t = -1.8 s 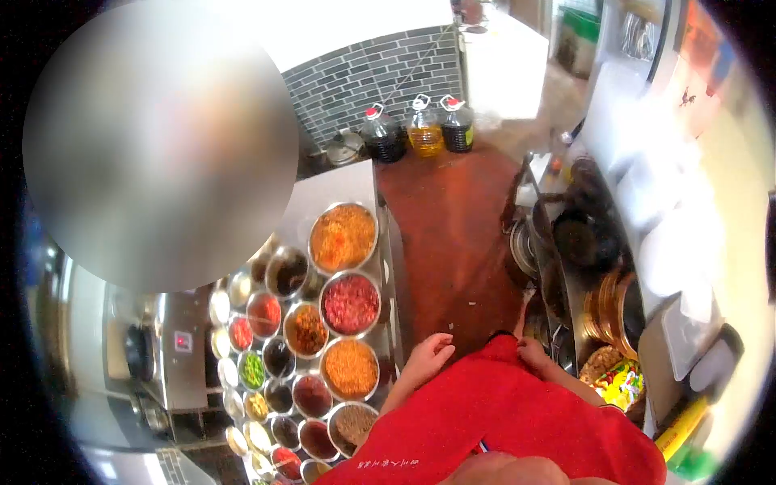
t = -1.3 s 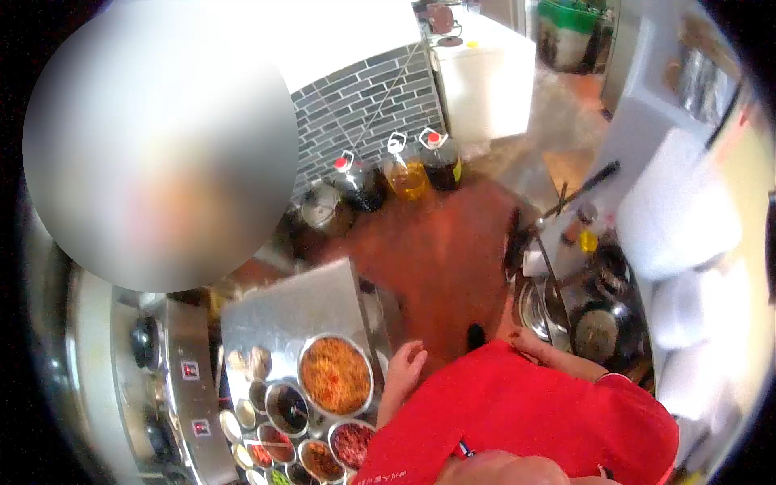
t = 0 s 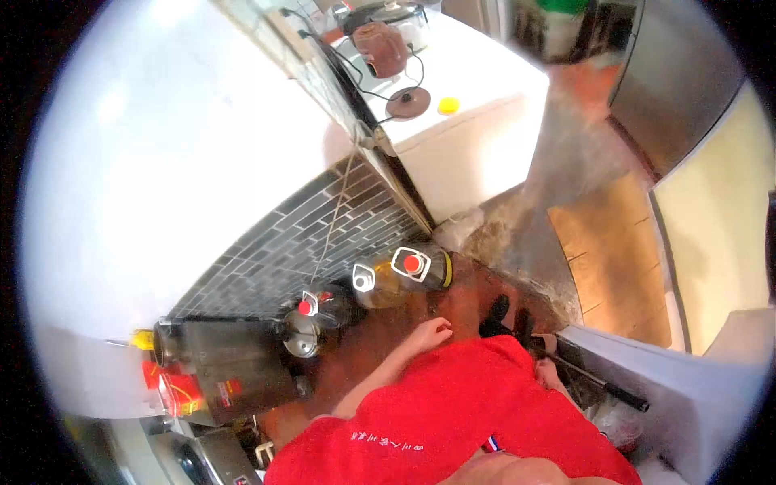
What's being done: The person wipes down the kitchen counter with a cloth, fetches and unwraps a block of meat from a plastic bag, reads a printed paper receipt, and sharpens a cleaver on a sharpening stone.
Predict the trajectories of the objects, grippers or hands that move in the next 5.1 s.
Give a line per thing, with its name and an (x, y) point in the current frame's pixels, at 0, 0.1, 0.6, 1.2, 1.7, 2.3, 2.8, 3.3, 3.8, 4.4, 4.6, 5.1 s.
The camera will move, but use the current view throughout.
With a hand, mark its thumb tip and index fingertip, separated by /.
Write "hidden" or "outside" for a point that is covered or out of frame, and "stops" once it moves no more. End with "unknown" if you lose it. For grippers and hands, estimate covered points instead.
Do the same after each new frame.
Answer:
translucent plastic bag: (458, 229) (458, 229) (458, 229) (458, 229) (474, 213) (531, 195) (524, 116) (489, 80) (463, 79) (459, 67) (469, 71) (474, 86)
block of raw meat in cling film: hidden hidden hidden hidden (473, 211) (525, 187) (514, 109) (491, 63) (474, 62) (459, 50) (459, 50) (470, 66)
left hand: (450, 332)/(448, 325) (459, 315)/(457, 309) (466, 262)/(465, 252) (464, 239)/(469, 237) (457, 225)/(456, 226) (511, 165)/(501, 159) (483, 98)/(458, 87) (488, 51)/(478, 48) (460, 52)/(456, 50) (450, 70)/(450, 69) (450, 87)/(450, 89) (457, 69)/(456, 67)
right hand: (535, 366)/(533, 365) (544, 339)/(543, 337) (543, 358)/(543, 356) (526, 348)/(524, 349) (528, 331)/(527, 331) (534, 230)/(514, 234) (522, 153)/(509, 153) (509, 95)/(499, 98) (493, 74)/(493, 81) (468, 53)/(463, 55) (500, 43)/(497, 42) (486, 68)/(492, 71)

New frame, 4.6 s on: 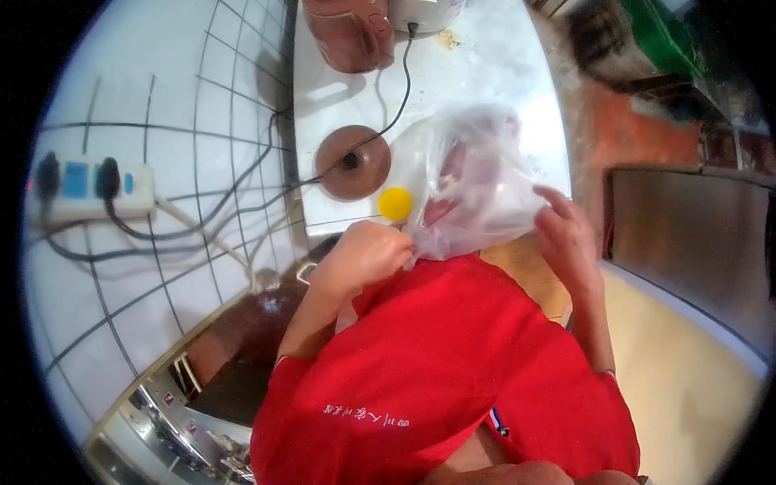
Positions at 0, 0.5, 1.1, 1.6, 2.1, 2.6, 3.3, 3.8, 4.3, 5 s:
translucent plastic bag: (467, 182) (453, 180) (444, 176) (444, 173) (436, 173) (433, 174) (475, 147) (530, 171) (541, 209) (547, 235)
block of raw meat in cling film: (468, 179) (472, 184) (470, 182) (473, 183) (469, 182) (473, 183) (544, 167) (593, 214) (586, 261) (580, 301)
left hand: (405, 255)/(407, 246) (446, 186)/(447, 172) (456, 191)/(450, 164) (453, 189)/(435, 179) (452, 162)/(454, 161) (474, 158)/(458, 155) (532, 138)/(536, 139) (574, 173)/(592, 191) (582, 208)/(606, 240) (598, 260)/(600, 289)
right hand: (545, 222)/(542, 217) (490, 218)/(501, 204) (487, 205)/(497, 197) (484, 221)/(495, 206) (480, 202)/(482, 193) (489, 214)/(482, 197) (560, 211)/(564, 199) (621, 219)/(634, 218) (611, 240)/(648, 216) (648, 244)/(651, 236)

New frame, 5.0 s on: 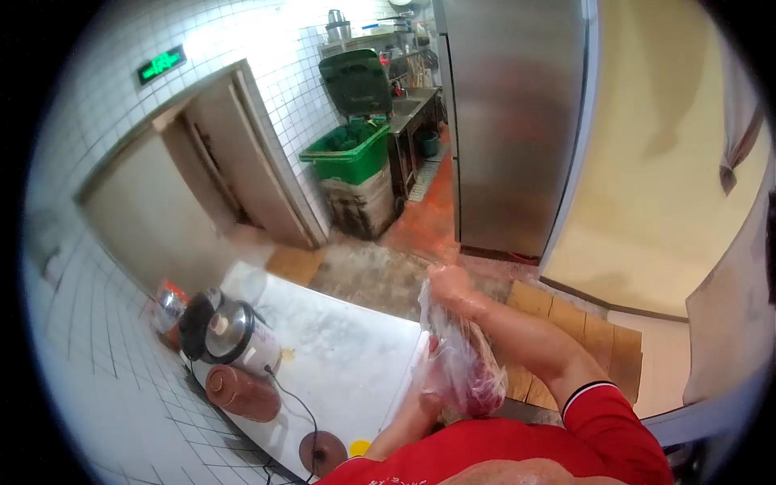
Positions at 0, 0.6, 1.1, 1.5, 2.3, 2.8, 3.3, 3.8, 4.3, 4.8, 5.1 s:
translucent plastic bag: (461, 346) (484, 342) (508, 333) (529, 340) (548, 395) outside outside hidden hidden hidden hidden
block of raw meat in cling film: (466, 355) (489, 348) (512, 337) (532, 340) (539, 339) (575, 376) (640, 476) hidden hidden hidden hidden
left hand: (431, 338)/(464, 334) (468, 333)/(492, 328) (488, 329)/(509, 327) (509, 320)/(540, 323) (517, 315)/(546, 321) (567, 356)/(588, 363) (654, 466)/(658, 474) unknown
right hand: (436, 286)/(435, 279) (469, 270)/(469, 269) (509, 263)/(506, 264) (553, 281)/(553, 280) (576, 399)/(575, 399) outside unknown

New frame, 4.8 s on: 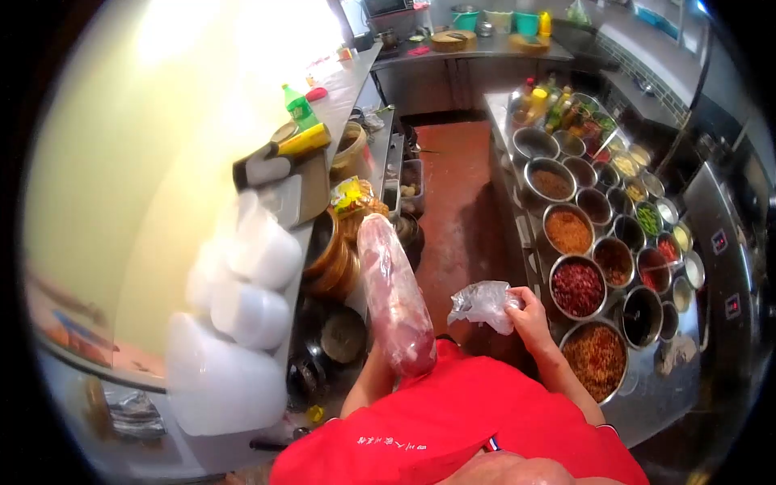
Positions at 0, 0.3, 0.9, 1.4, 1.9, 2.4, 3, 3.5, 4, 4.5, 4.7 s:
translucent plastic bag: (485, 306) (476, 234) (463, 135) (443, 92) (400, 77) hidden hidden hidden hidden hidden hidden
block of raw meat in cling film: (395, 295) (409, 212) (398, 119) (385, 97) (387, 79) (410, 48) (434, 31) stops
left hand: (392, 288)/(408, 283) (407, 209)/(422, 207) (397, 113)/(410, 113) (382, 93)/(391, 93) (384, 76)/(389, 78) (406, 43)/(411, 46) (430, 27)/(430, 30) (437, 30)/(438, 24) (424, 29)/(424, 27) (422, 33)/(424, 35) (431, 33)/(430, 35)
right hand: (508, 306)/(510, 293) (501, 233)/(502, 224) (478, 131)/(478, 126) (450, 86)/(451, 83) (406, 78)/(408, 72) (425, 44)/(425, 50) (437, 30)/(440, 36) (444, 32)/(447, 32) (465, 38)/(465, 35) (452, 34)/(455, 34) (451, 32)/(452, 30)

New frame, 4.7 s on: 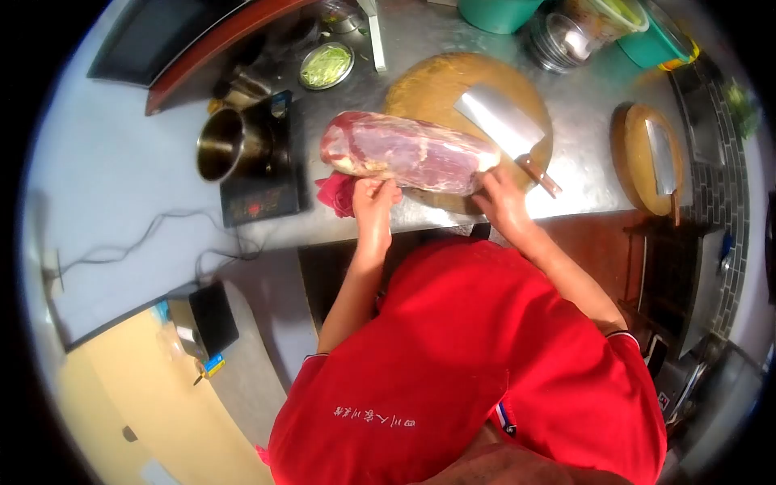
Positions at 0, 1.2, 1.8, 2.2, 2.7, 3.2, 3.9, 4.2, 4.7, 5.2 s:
block of raw meat in cling film: (410, 153) (420, 133) (494, 134) (499, 132) (490, 138) (488, 146) stops
cleaver with wooden handle: (503, 126) (503, 126) (519, 133) (536, 146) (572, 154) (562, 133) (559, 128) (562, 119) (547, 148) (574, 141)
left hand: (389, 180)/(384, 180) (473, 144)/(478, 141) (526, 98)/(529, 101) (531, 90)/(533, 94) (530, 85)/(533, 89) (533, 97)/(535, 101) (537, 95)/(539, 99) (536, 96)/(537, 99) (532, 90)/(533, 91) (527, 81)/(526, 83)
right hand: (478, 192)/(480, 179) (508, 154)/(511, 134) (525, 162)/(527, 148) (552, 193)/(557, 167) (593, 184)/(584, 171) (571, 156)/(571, 150) (566, 153)/(563, 144) (566, 142)/(564, 134) (555, 179)/(552, 169) (572, 177)/(580, 163)

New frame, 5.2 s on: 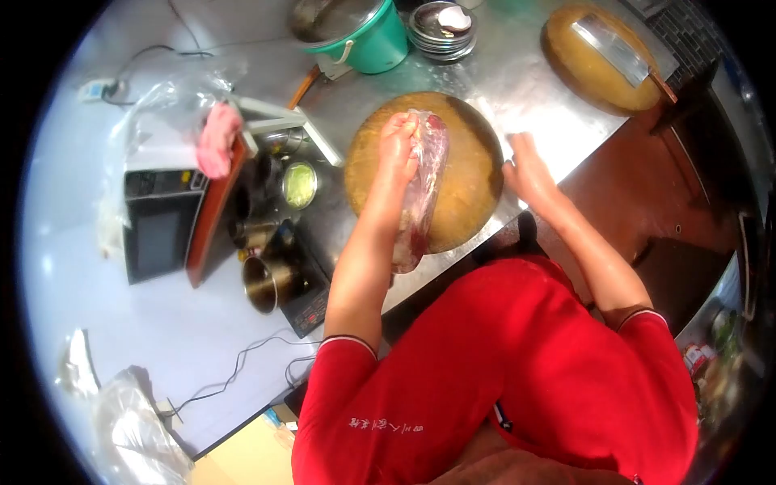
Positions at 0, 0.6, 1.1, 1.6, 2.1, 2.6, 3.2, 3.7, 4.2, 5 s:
block of raw meat in cling film: (421, 190) (414, 193) (400, 192) (424, 192) (419, 192) (420, 195) (422, 192) (424, 187) (391, 195) (386, 233)
cleaver with wooden handle: (495, 125) (461, 123) (461, 123) (461, 123) (461, 123) (461, 123) (461, 123) (461, 123) (461, 123) hidden
left hand: (412, 115)/(413, 117) (400, 118)/(403, 118) (364, 118)/(364, 120) (403, 127)/(400, 122) (415, 201)/(395, 185) (416, 203)/(396, 188) (442, 199)/(448, 191) (422, 218)/(432, 194) (401, 235)/(403, 201) (366, 198)/(374, 206)
right hand: (510, 161)/(509, 143) (433, 156)/(438, 138) (421, 263)/(435, 267) (429, 181)/(438, 169) (432, 179)/(437, 179) (445, 210)/(450, 213) (457, 212)/(454, 203) (462, 217)/(455, 198) (420, 207)/(419, 200) (377, 238)/(380, 232)

